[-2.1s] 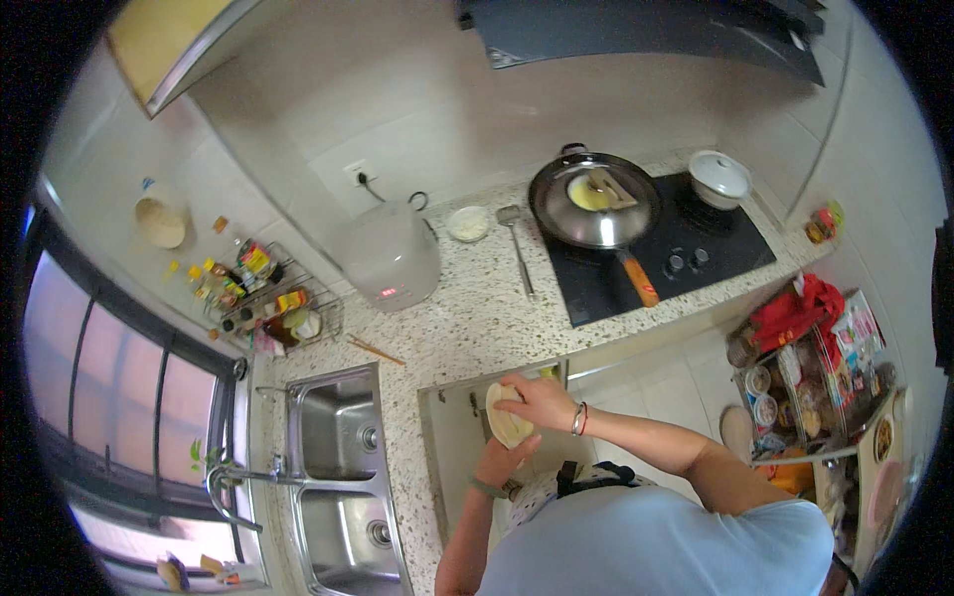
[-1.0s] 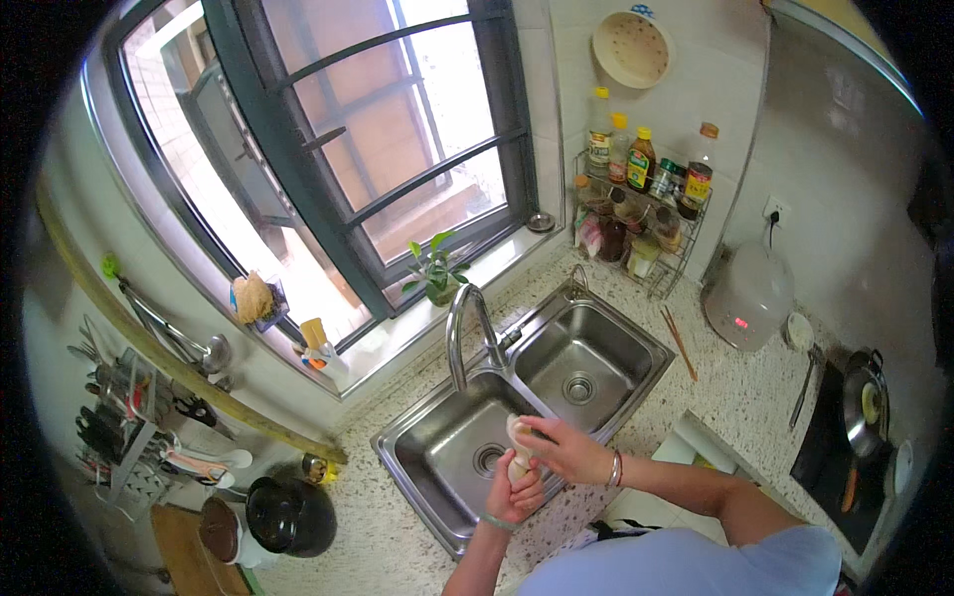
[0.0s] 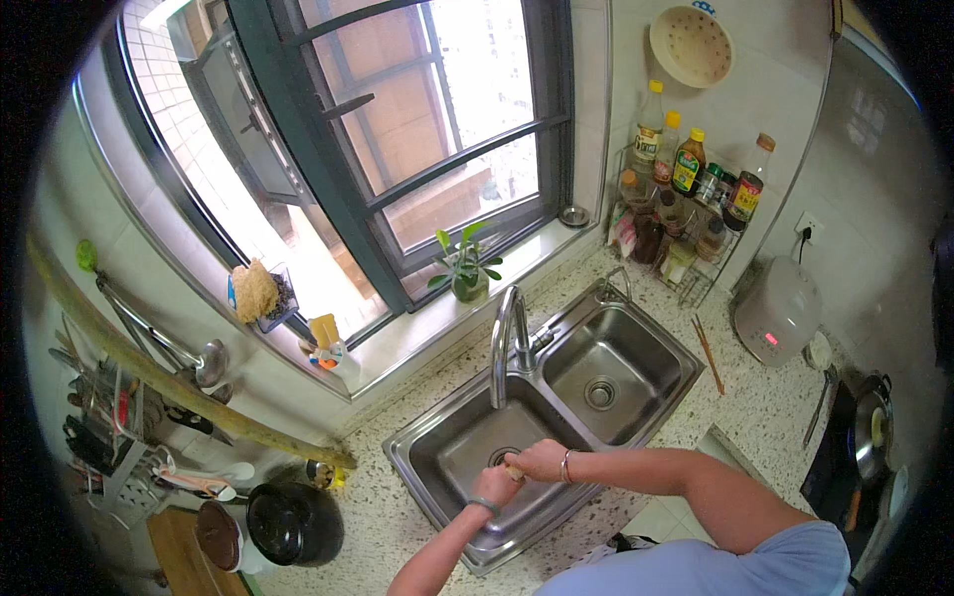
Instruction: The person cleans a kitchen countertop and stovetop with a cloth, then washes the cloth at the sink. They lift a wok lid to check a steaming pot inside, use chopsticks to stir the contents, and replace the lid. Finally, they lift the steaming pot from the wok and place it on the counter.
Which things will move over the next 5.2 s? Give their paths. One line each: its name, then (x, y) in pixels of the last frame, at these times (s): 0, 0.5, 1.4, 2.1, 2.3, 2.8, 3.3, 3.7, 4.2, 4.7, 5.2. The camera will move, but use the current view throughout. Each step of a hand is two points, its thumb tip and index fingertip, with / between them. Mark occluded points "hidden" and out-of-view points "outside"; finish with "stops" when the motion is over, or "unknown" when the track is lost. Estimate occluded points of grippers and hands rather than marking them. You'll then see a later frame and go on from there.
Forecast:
pale yellow cloth: (514, 474) (501, 466) (499, 465) (501, 475) (489, 471) (512, 474) (587, 469) (687, 470) (768, 488) (759, 549) (820, 539)
left hand: (526, 478)/(512, 477) (499, 457)/(495, 456) (523, 483)/(509, 494) (508, 469)/(498, 462) (496, 452)/(481, 461) (520, 477)/(515, 468) (577, 472)/(571, 460) (646, 453)/(651, 452) (769, 466)/(767, 458) (776, 520)/(787, 511) (832, 492)/(836, 501)
right hand: (521, 472)/(514, 462) (495, 478)/(501, 480) (520, 480)/(498, 464) (493, 486)/(502, 494) (480, 480)/(492, 491) (533, 459)/(529, 455) (589, 473)/(588, 452) (702, 464)/(696, 451) (772, 499)/(779, 479) (798, 516)/(801, 502) (835, 523)/(830, 518)

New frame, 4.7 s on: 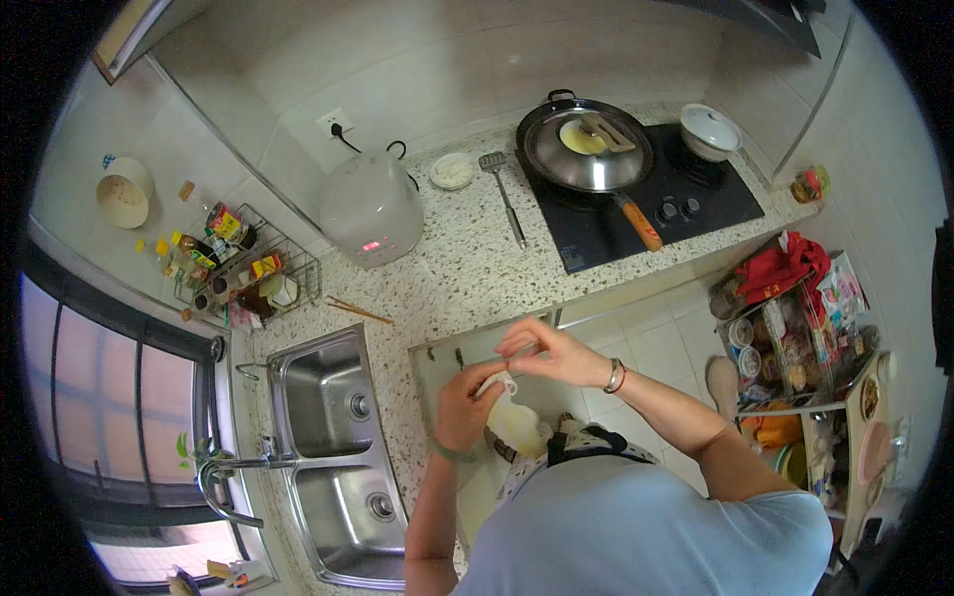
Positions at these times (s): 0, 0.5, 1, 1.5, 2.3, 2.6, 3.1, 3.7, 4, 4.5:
pale yellow cloth: (516, 422) (578, 347) (635, 349) (634, 314) (580, 343) (581, 353) (574, 356) (574, 346) (559, 351) (596, 351)
left hand: (500, 384)/(502, 365) (471, 342)/(496, 339) (612, 335)/(617, 325) (592, 334)/(604, 333) (574, 345)/(590, 327) (569, 352)/(585, 332) (559, 360)/(574, 340) (547, 353)/(567, 333) (543, 352)/(563, 336) (587, 338)/(599, 334)
right hand: (516, 359)/(509, 341) (577, 314)/(563, 318) (654, 312)/(636, 305) (647, 312)/(629, 301) (597, 337)/(604, 330) (603, 330)/(603, 326) (601, 327)/(597, 325) (600, 316)/(594, 312) (585, 324)/(580, 323) (612, 324)/(606, 325)

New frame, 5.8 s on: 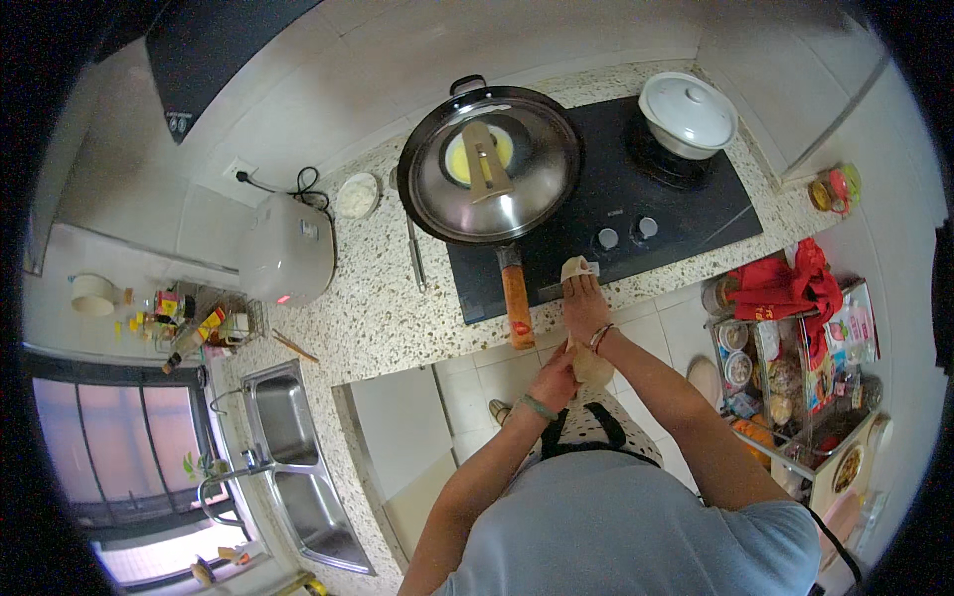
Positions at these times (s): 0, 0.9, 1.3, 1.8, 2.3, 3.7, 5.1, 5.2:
pale yellow cloth: (581, 305) (559, 329) (515, 309) (535, 314) (573, 295) (610, 295) stops
left hand: (571, 349)/(578, 335) (546, 346)/(552, 332) (516, 374)/(521, 360) (544, 368)/(552, 355) (597, 353)/(601, 340) (602, 313)/(604, 301) (600, 301)/(605, 290) (600, 301)/(604, 292)
right hand: (565, 298)/(570, 273) (551, 285)/(551, 267) (500, 308)/(499, 289) (514, 310)/(514, 292) (556, 301)/(548, 284) (618, 291)/(613, 289) (600, 230)/(622, 234) (601, 228)/(622, 232)

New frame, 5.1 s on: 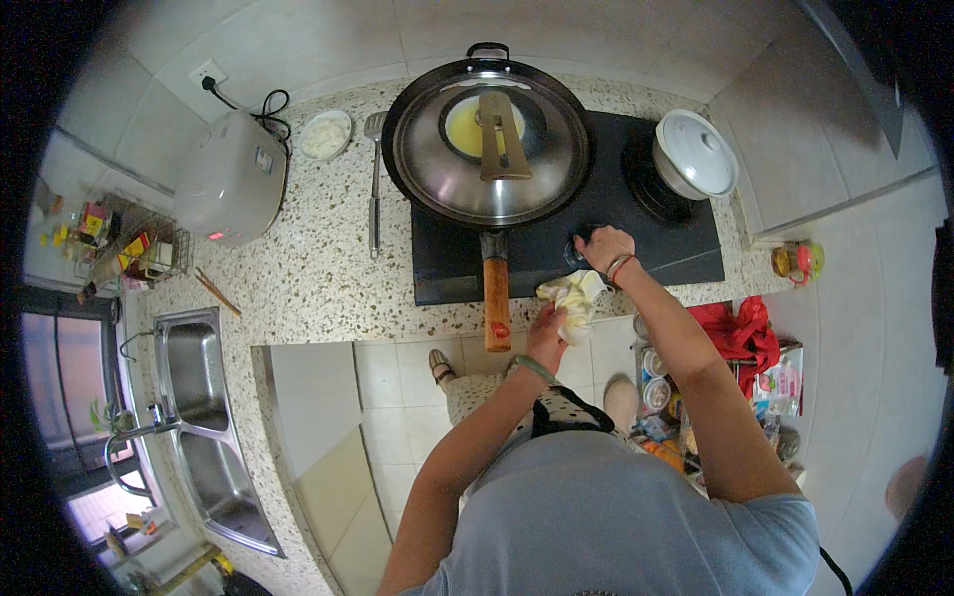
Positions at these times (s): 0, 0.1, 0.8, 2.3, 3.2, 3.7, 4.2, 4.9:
pale yellow cloth: (572, 302) (573, 303) (573, 301) (555, 251) (596, 280) (597, 253) (607, 293) (640, 252)
left hand: (561, 308)/(566, 298) (561, 308)/(564, 299) (561, 311)/(564, 303) (529, 320)/(527, 304) (559, 338)/(560, 327) (568, 337)/(570, 329) (568, 342)/(571, 333) (567, 344)/(572, 337)
right hand: (578, 237)/(596, 247) (579, 236)/(596, 245) (582, 232)/(595, 246) (535, 243)/(536, 221) (602, 307)/(583, 283) (616, 260)/(608, 239) (624, 293)/(615, 276) (621, 253)/(624, 245)

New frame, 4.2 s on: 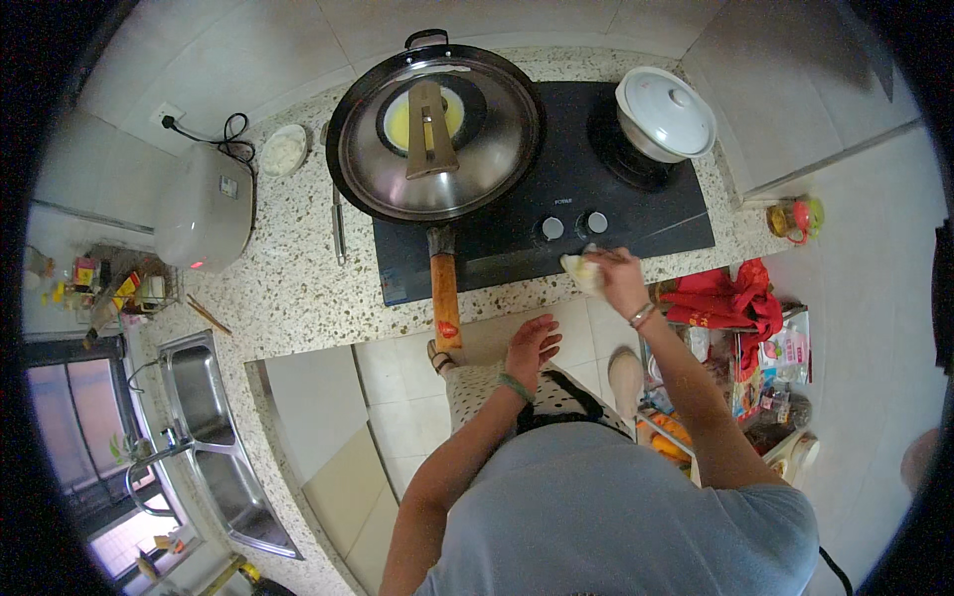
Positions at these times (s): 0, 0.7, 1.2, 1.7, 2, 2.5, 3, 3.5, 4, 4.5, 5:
pale yellow cloth: (583, 271) (615, 225) (625, 238) (546, 171) (569, 164) (559, 147) (653, 213) (664, 226) (597, 260) (510, 273) (384, 283)
left hand: (544, 327)/(549, 317) (544, 329)/(550, 321) (546, 328)/(551, 318) (540, 323)/(548, 314) (528, 319)/(536, 308) (539, 300)/(542, 279) (559, 313)/(566, 297) (554, 308)/(559, 294) (513, 312)/(522, 299) (451, 318)/(468, 311) (371, 326)/(382, 312)
right hand: (602, 269)/(590, 253) (595, 227)/(597, 218) (635, 234)/(632, 230) (553, 190)/(547, 173) (537, 184)/(532, 164) (557, 173)/(553, 159) (657, 229)/(656, 219) (641, 242)/(649, 222) (568, 279)/(579, 253) (472, 301)/(485, 271) (397, 289)/(393, 280)

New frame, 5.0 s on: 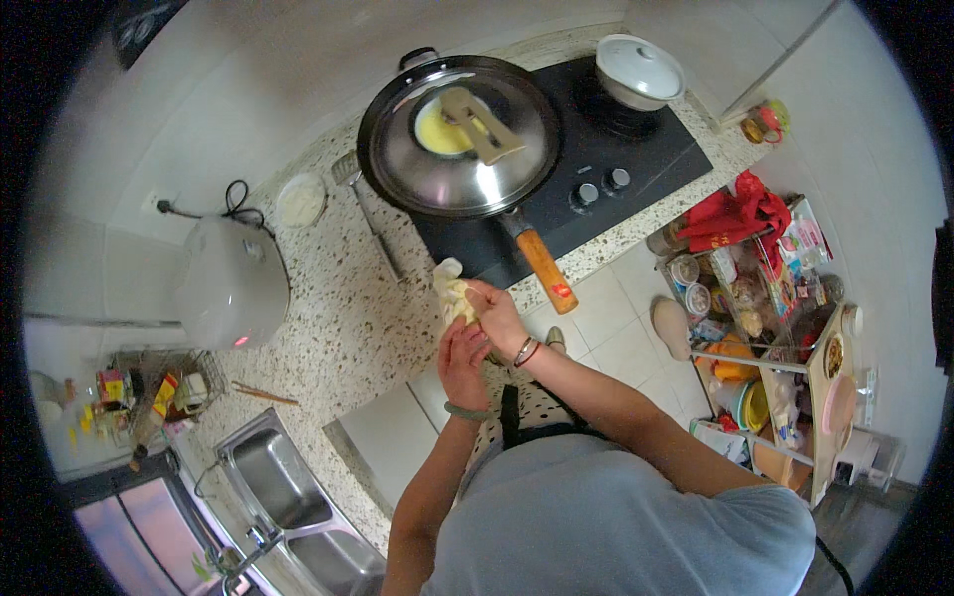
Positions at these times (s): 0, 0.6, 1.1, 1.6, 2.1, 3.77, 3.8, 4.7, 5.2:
pale yellow cloth: (453, 292) (442, 302) (399, 253) (370, 166) (344, 267) (429, 306) (426, 310) (356, 346) (356, 346)
metal slotted spatula: (368, 218) (361, 227) (339, 205) (320, 202) (346, 193) (360, 198) stops
left hand: (460, 334)/(463, 319) (410, 285)/(402, 274) (388, 261)/(380, 243) (375, 258)/(362, 238) (398, 254)/(389, 237) (462, 341)/(452, 315) (454, 343)/(444, 317) (477, 174)/(479, 165) (489, 149)/(485, 137)
right hand: (469, 293)/(460, 288) (447, 351)/(437, 321) (408, 293)/(399, 265) (386, 194)/(373, 173) (373, 321)/(359, 296) (449, 357)/(439, 333) (443, 359)/(432, 335) (477, 139)/(501, 94) (474, 139)/(483, 95)

